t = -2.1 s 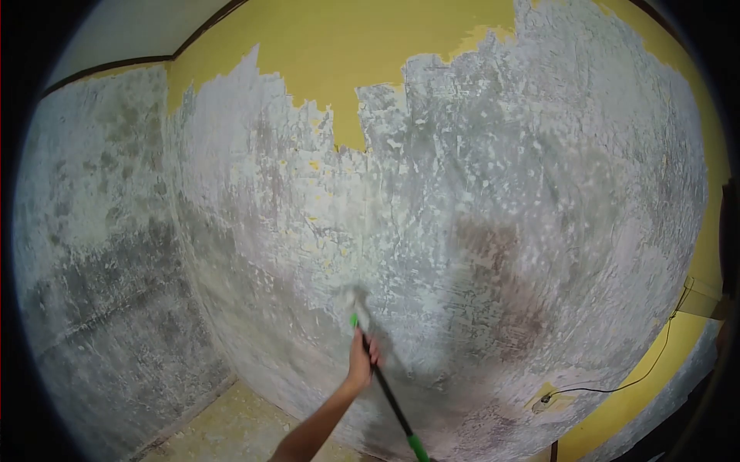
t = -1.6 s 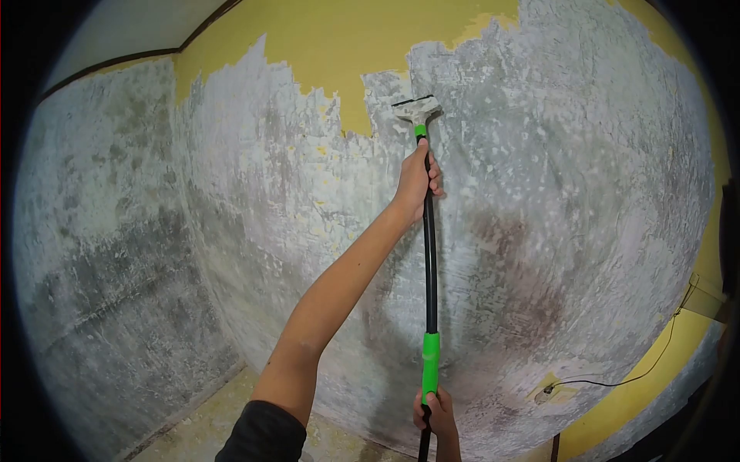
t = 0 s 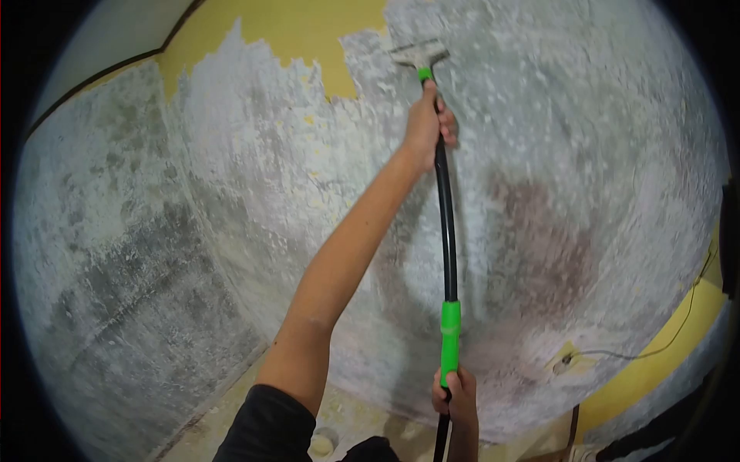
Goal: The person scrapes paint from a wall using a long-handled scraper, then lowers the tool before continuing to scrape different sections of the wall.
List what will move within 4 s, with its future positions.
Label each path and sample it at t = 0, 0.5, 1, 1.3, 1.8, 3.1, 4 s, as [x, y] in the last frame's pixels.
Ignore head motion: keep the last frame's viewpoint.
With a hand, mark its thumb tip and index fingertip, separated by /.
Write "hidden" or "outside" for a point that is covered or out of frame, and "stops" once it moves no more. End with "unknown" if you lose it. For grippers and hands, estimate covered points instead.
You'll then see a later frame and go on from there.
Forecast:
long-handled scraper with black and green pole: [450, 256] [443, 261] [442, 251] [444, 251] [461, 246] [455, 252] [457, 256]
left hand: [430, 82]/[440, 109] [422, 74]/[430, 105] [420, 70]/[430, 102] [416, 67]/[427, 100] [419, 64]/[432, 93] [411, 54]/[423, 83] [421, 67]/[433, 92]
right hand: [449, 371]/[438, 378] [455, 369]/[435, 386] [452, 358]/[435, 377] [449, 362]/[436, 382] [476, 361]/[460, 386] [472, 387]/[449, 406] [478, 378]/[452, 407]

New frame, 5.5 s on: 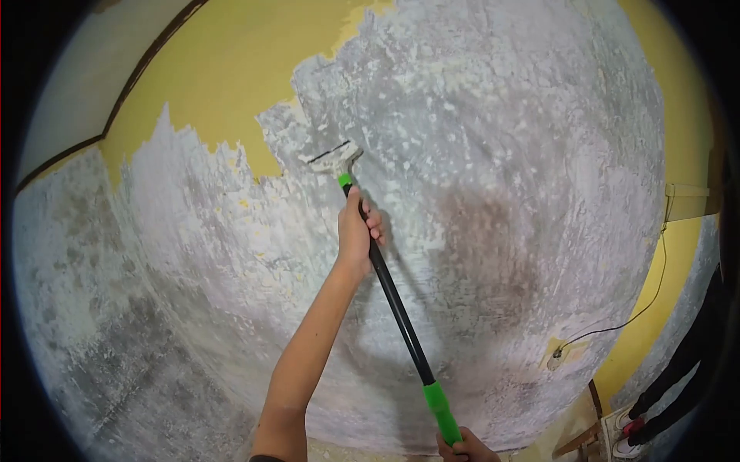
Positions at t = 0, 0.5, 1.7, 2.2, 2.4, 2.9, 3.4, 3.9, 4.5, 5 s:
long-handled scraper with black and green pole: [412, 341] [487, 337] [540, 273] [534, 264] [517, 280] [512, 251] [516, 234] [503, 235] [485, 278] [505, 290]
left hand: [352, 182]/[362, 205] [448, 165]/[457, 190] [484, 94]/[500, 123] [466, 86]/[483, 110] [471, 104]/[489, 131] [472, 74]/[487, 106] [474, 54]/[487, 81] [479, 62]/[486, 87] [525, 115]/[521, 150] [585, 174]/[566, 191]
right hand: [458, 431]/[448, 449] [497, 441]/[494, 451] [551, 388]/[535, 418] [556, 375]/[545, 405] [526, 389]/[514, 414] [519, 356]/[508, 384] [517, 347]/[509, 376] [504, 342]/[492, 371] [451, 368]/[430, 390] [439, 356]/[412, 373]

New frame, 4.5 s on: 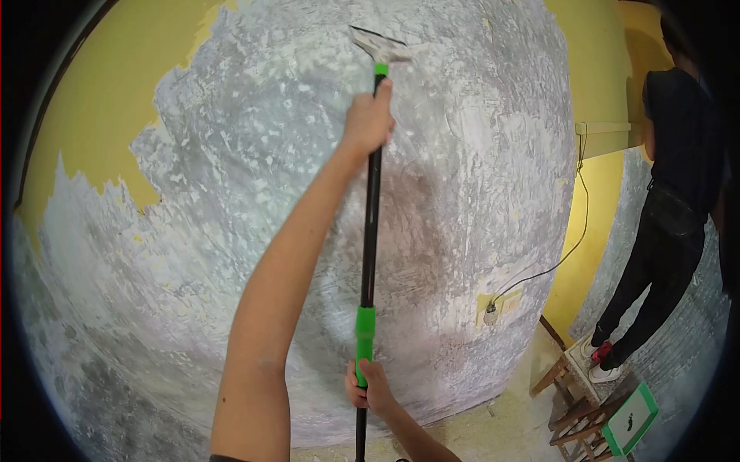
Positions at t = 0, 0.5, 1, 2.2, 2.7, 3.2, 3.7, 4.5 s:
long-handled scraper with black and green pole: [369, 261] [399, 266] [444, 228] [449, 320] [456, 323] [467, 316] stops
left hand: [388, 77]/[390, 115] [471, 126]/[453, 147] [496, 142]/[476, 155] [507, 183]/[500, 203] [507, 176]/[500, 195] stops
right hand: [366, 358]/[356, 383] [352, 349]/[331, 371] [360, 340]/[333, 346] [413, 402]/[378, 415] [422, 409]/[389, 423] [435, 402]/[402, 419] [446, 402]/[409, 418] [442, 403]/[406, 422]

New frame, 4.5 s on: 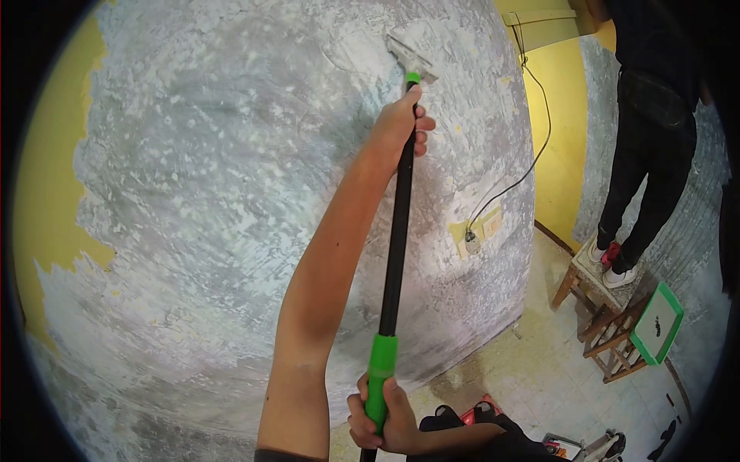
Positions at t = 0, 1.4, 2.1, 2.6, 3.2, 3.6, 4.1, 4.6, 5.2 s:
long-handled scraper with black and green pole: [394, 275] [388, 272] [388, 268] [391, 270] [387, 271] [371, 261] [367, 245] [372, 266] [387, 293]
left hand: [418, 87]/[415, 113] [414, 87]/[411, 111] [413, 83]/[410, 108] [419, 88]/[416, 114] [415, 90]/[412, 115] [386, 77]/[392, 101] [347, 242]/[369, 244] [385, 419]/[384, 432] [389, 396]/[414, 384]
right hand: [395, 375]/[362, 399] [391, 371]/[359, 391] [387, 363]/[358, 383] [391, 365]/[359, 386] [386, 364]/[356, 383] [378, 350]/[351, 372] [359, 339]/[346, 353] [397, 277]/[377, 280] [377, 100]/[365, 124]

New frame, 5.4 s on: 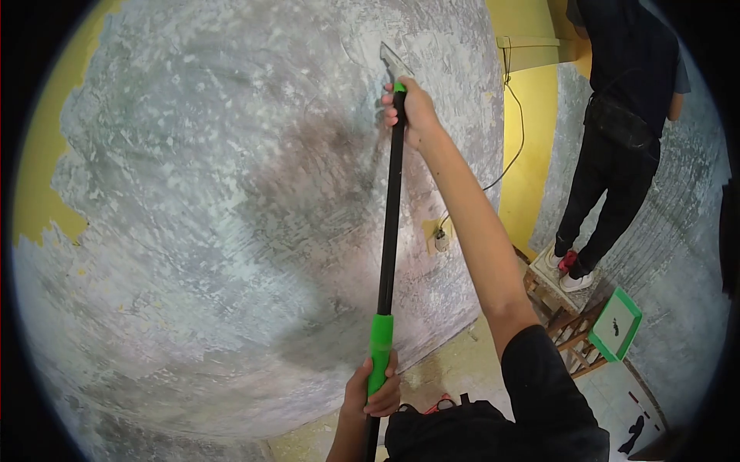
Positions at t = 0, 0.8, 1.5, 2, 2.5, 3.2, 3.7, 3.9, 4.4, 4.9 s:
long-handled scraper with black and green pole: [388, 262] [398, 255] [391, 259] [403, 245] [377, 258] [356, 263] [354, 257] [359, 265] [365, 266] [366, 264]
left hand: [364, 355]/[386, 371] [373, 352]/[387, 377] [360, 363]/[376, 400] [368, 349]/[388, 386] [377, 347]/[385, 363] [347, 358]/[351, 374] [346, 355]/[348, 371] [350, 358]/[351, 373] [355, 359]/[356, 376] [360, 360]/[361, 374]
right hand: [406, 73]/[388, 88] [405, 65]/[396, 82] [400, 64]/[392, 79] [403, 63]/[400, 74] [380, 68]/[373, 90] [391, 69]/[381, 85] [392, 68]/[384, 85] [397, 76]/[389, 93] stops

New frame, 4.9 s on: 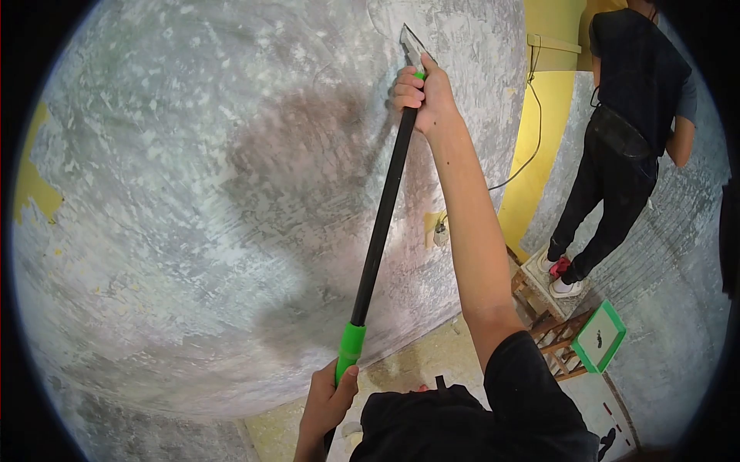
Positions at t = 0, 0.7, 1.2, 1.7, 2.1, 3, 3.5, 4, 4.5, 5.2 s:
long-handled scraper with black and green pole: [372, 266] [393, 266] [390, 254] [381, 247] [384, 252] [333, 305] [324, 324] [398, 339] [423, 361] [414, 365]
left hand: [355, 368]/[355, 381] [376, 358]/[378, 374] [376, 369]/[376, 382] [364, 379]/[361, 389] [370, 379]/[368, 391] [338, 377]/[334, 386] [346, 391]/[348, 400] [364, 407]/[351, 402] [386, 417]/[380, 413] [380, 433]/[368, 436]
right hand: [424, 55]/[415, 72] [433, 75]/[417, 91] [430, 54]/[417, 70] [427, 55]/[414, 69] [429, 52]/[415, 66] [428, 378]/[420, 376] [455, 358]/[448, 368] [458, 299]/[418, 298] [472, 308]/[430, 307] [462, 308]/[423, 331]

